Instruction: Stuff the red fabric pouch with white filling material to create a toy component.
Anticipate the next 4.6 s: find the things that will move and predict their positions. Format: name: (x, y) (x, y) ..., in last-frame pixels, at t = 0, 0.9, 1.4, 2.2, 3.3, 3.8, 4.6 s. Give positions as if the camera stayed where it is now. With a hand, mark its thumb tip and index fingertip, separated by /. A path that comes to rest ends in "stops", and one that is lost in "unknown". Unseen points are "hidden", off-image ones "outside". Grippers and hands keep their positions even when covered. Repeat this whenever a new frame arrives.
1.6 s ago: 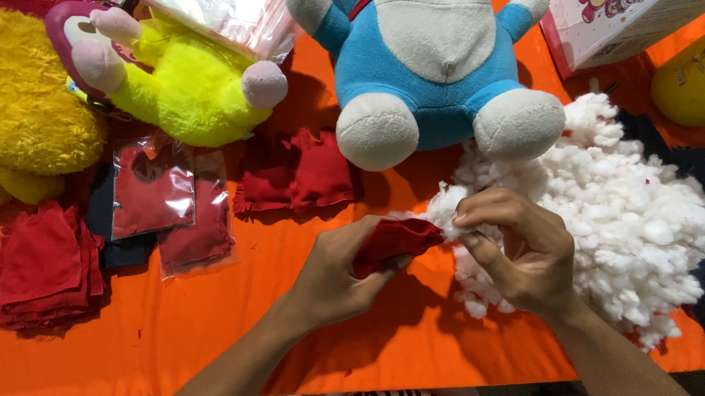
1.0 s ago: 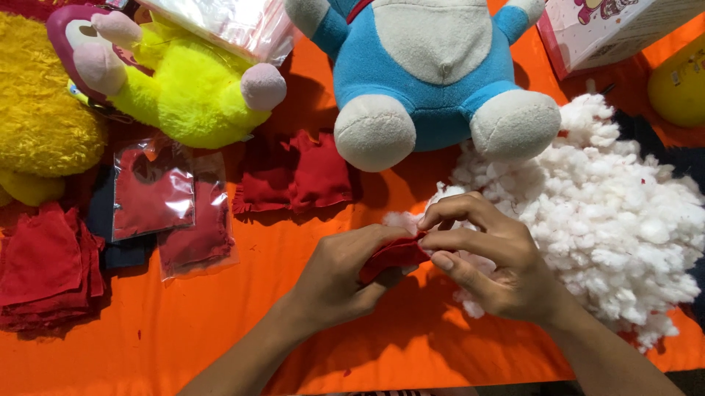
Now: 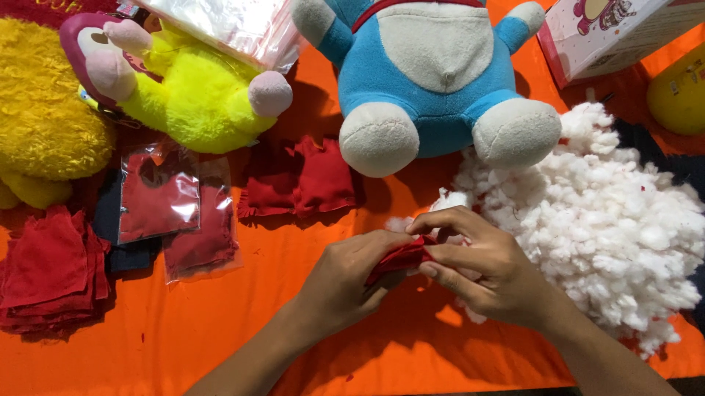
red fabric pouch: (401, 259) (405, 254) (414, 259) (428, 263) (418, 266) (419, 283) (414, 274)
left hand: (410, 269)/(414, 242) (404, 263)/(416, 232) (402, 272)/(419, 234) (411, 277)/(419, 251) (406, 274)/(419, 247) (407, 297)/(431, 273) (416, 290)/(426, 262)
right hand: (426, 266)/(411, 260) (426, 277)/(427, 258) (434, 270)/(425, 253) (436, 287)/(436, 258) (439, 283)/(440, 269) (426, 307)/(441, 292) (448, 282)/(450, 283)

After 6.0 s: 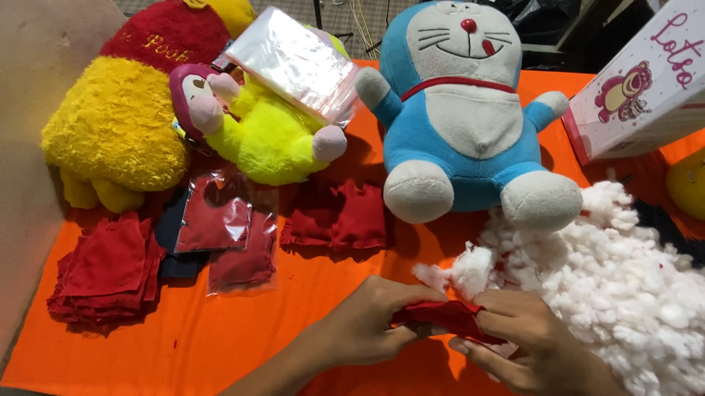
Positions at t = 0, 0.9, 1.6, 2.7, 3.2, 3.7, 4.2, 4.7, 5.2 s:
red fabric pouch: (443, 318) (429, 303) (430, 318) (435, 317) (432, 283) (428, 278) (437, 294) (430, 293) (432, 298)
wispy tuft of white filling: (432, 276) (432, 276) (431, 275) (459, 275) (481, 256) (485, 276) (467, 285) hidden hidden
left hand: (428, 329)/(455, 310) (428, 311)/(427, 312) (416, 317)/(433, 314) (430, 323)/(454, 275) (434, 294)/(427, 273) (427, 293)/(438, 268) (421, 311)/(445, 271) (428, 304)/(444, 278) (449, 321)/(451, 282)
right hand: (452, 345)/(454, 332) (443, 301)/(438, 284) (454, 299)/(435, 277) (477, 282)/(466, 257) (496, 268)/(498, 253) (506, 286)/(505, 270) (471, 294)/(464, 285) (470, 305)/(457, 291) (466, 309)/(457, 296)

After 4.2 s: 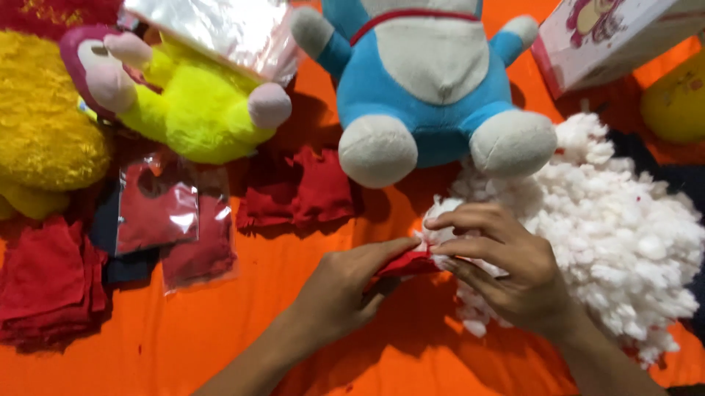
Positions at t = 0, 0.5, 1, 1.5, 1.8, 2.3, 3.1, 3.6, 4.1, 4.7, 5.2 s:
red fabric pouch: (409, 264) (401, 264) (403, 269) (416, 276) (423, 279) (416, 274) (403, 257) (401, 258) (401, 260) (394, 250) (392, 250)
left hand: (396, 282)/(415, 238) (401, 275)/(414, 246) (422, 292)/(423, 249) (409, 287)/(424, 261) (417, 290)/(425, 262) (419, 293)/(426, 253) (401, 273)/(408, 248) (394, 273)/(404, 255) (404, 275)/(408, 257) (397, 262)/(400, 251) (398, 261)/(399, 248)
right hand: (442, 261)/(434, 252) (442, 272)/(428, 258) (439, 276)/(428, 264) (434, 284)/(413, 271) (431, 295)/(408, 277) (433, 282)/(442, 278) (422, 280)/(422, 275) (435, 268)/(434, 245) (438, 260)/(429, 242) (425, 268)/(412, 255) (412, 276)/(424, 272)

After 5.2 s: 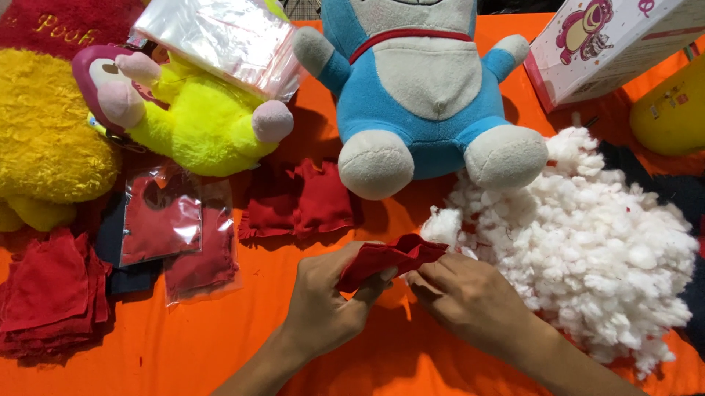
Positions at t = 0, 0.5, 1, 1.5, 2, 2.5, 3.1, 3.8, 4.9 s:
red fabric pouch: (388, 260) (385, 256) (396, 261) (395, 268) (400, 271) (402, 274) (417, 291) (409, 279) (408, 260)
small tuft of white filling: hidden (420, 266) (451, 233) hidden hidden hidden hidden hidden hidden
left hand: (394, 270)/(394, 258) (387, 269)/(393, 254) (395, 273)/(403, 257) (401, 282)/(409, 261) (400, 284)/(410, 256) (394, 294)/(415, 262) (411, 298)/(422, 276) (412, 288)/(415, 268) (403, 271)/(396, 270)
right hand: (408, 285)/(419, 282) (429, 266)/(437, 272) (460, 241)/(470, 236) (434, 278)/(419, 258) (431, 278)/(420, 261) (430, 283)/(422, 271) (417, 316)/(404, 294) (456, 283)/(449, 248) (411, 306)/(420, 262)

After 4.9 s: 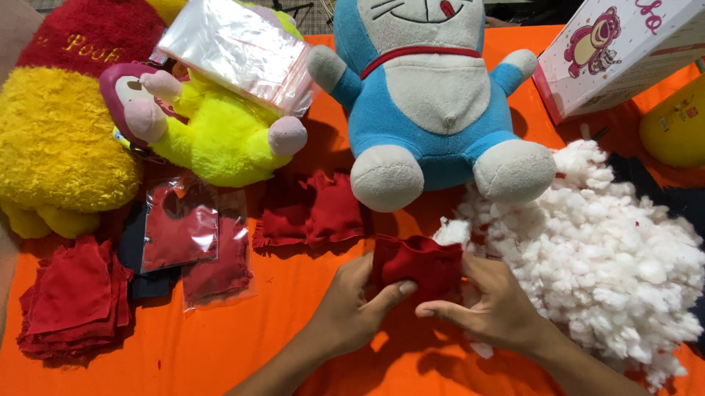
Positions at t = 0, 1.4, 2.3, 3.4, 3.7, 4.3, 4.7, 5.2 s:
red fabric pouch: (416, 270) (424, 295) (433, 305) (439, 293) (452, 292) (436, 286) (437, 292) (428, 283)
left hand: (412, 281)/(404, 279) (414, 309)/(435, 280) (430, 318)/(442, 295) (428, 302)/(442, 272) (440, 302)/(452, 274) (421, 299)/(434, 273) (416, 297)/(431, 272) (427, 297)/(441, 273)
right hand: (419, 315)/(428, 271) (424, 318)/(413, 295) (431, 333)/(432, 299) (440, 315)/(439, 289) (440, 322)/(449, 285) (445, 296)/(450, 276) (448, 300)/(433, 289) (449, 298)/(440, 280)

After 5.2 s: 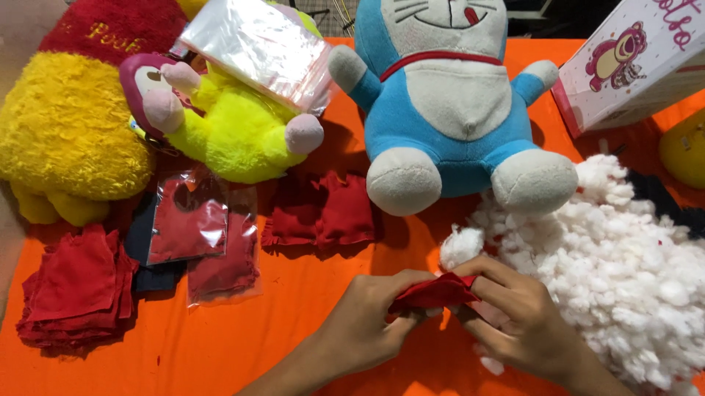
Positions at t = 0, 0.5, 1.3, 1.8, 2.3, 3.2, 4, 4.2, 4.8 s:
red fabric pouch: (433, 294) (425, 289) (432, 293) (435, 298) (405, 268) (420, 277) (430, 289) (433, 299) (440, 302)
left hand: (431, 309)/(446, 284) (421, 307)/(426, 301) (424, 313)/(433, 310) (428, 310)/(445, 299) (406, 281)/(409, 266) (422, 291)/(431, 267) (427, 298)/(438, 276) (436, 304)/(453, 274) (427, 308)/(450, 273)
right hand: (453, 311)/(445, 291) (446, 313)/(435, 298) (457, 311)/(457, 315) (439, 318)/(446, 328) (429, 317)/(411, 285) (465, 278)/(469, 258) (473, 262)/(470, 249) (451, 279)/(454, 247) (461, 277)/(463, 256)

